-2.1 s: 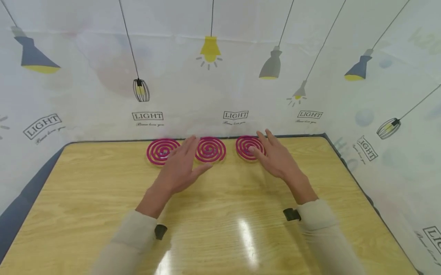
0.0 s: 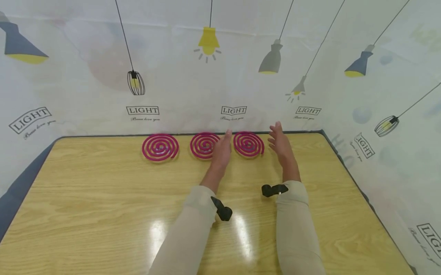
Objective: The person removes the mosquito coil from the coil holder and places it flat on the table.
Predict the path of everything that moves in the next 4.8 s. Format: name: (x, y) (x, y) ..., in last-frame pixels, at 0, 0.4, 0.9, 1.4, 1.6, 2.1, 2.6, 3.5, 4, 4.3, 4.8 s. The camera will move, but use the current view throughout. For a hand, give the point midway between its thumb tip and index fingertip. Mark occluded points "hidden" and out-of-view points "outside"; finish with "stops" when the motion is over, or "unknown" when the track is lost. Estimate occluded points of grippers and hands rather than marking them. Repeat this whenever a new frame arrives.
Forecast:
magenta mosquito coil: (249, 144) (249, 144) (249, 144) (247, 144) (248, 143) (249, 140) (257, 142) (272, 147) (276, 150) (276, 152) (276, 155)
left hand: (231, 133) (229, 133) (231, 139) (232, 137) (232, 136) (231, 136) (240, 136) (250, 144) (254, 149) (254, 152) (253, 154)
right hand: (272, 125) (273, 128) (267, 130) (267, 128) (267, 128) (268, 127) (276, 127) (287, 129) (291, 131) (289, 133) (289, 135)

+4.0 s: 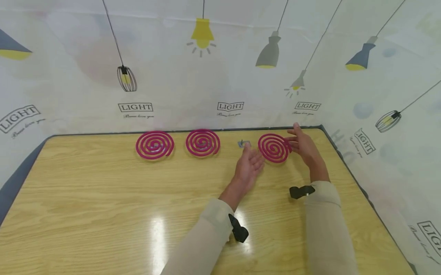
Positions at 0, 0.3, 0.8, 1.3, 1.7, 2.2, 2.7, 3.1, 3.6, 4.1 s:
left hand: (251, 147) (251, 149) (250, 151) (250, 151) (250, 150) (249, 146) (243, 146) (239, 147) unknown
right hand: (289, 128) (288, 130) (287, 131) (288, 133) (291, 133) (292, 130) (277, 129) (270, 128) (254, 131) (248, 131)

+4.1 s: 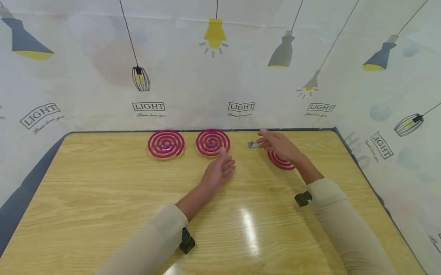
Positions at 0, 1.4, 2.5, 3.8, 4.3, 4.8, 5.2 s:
magenta mosquito coil: (213, 142) (213, 142) (213, 142) (213, 141) (212, 143) (216, 150) (216, 155)
right hand: (258, 132) (243, 126) (238, 127) (237, 125) (238, 128) (241, 133) (241, 137)

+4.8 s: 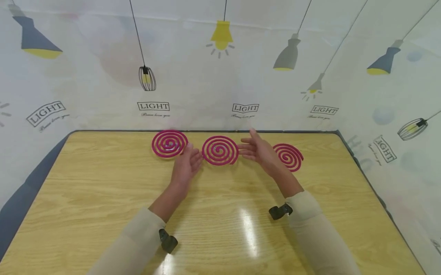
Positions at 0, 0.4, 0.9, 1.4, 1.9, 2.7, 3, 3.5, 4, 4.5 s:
magenta mosquito coil: (220, 150) (221, 156) (222, 161) (221, 165) stops
left hand: (196, 146) (198, 153) (200, 157) (199, 159) (194, 159) (192, 160) (190, 158) (182, 157) (172, 152) unknown
right hand: (245, 134) (245, 138) (246, 143) (244, 147) (243, 149) (245, 150) (244, 146) (239, 139) (230, 134) (218, 123)

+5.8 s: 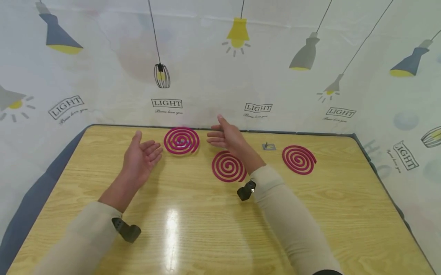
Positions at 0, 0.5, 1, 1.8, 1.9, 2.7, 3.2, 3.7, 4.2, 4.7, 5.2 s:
magenta mosquito coil: (182, 141) (182, 141) (182, 141) (182, 141) (181, 140) (181, 139) (179, 139) (175, 142) (170, 148) (162, 151) (157, 152)
right hand: (216, 122) (213, 124) (210, 127) (207, 128) (207, 128) (207, 127) (205, 127) (203, 130) (198, 136) (191, 139) (185, 141)

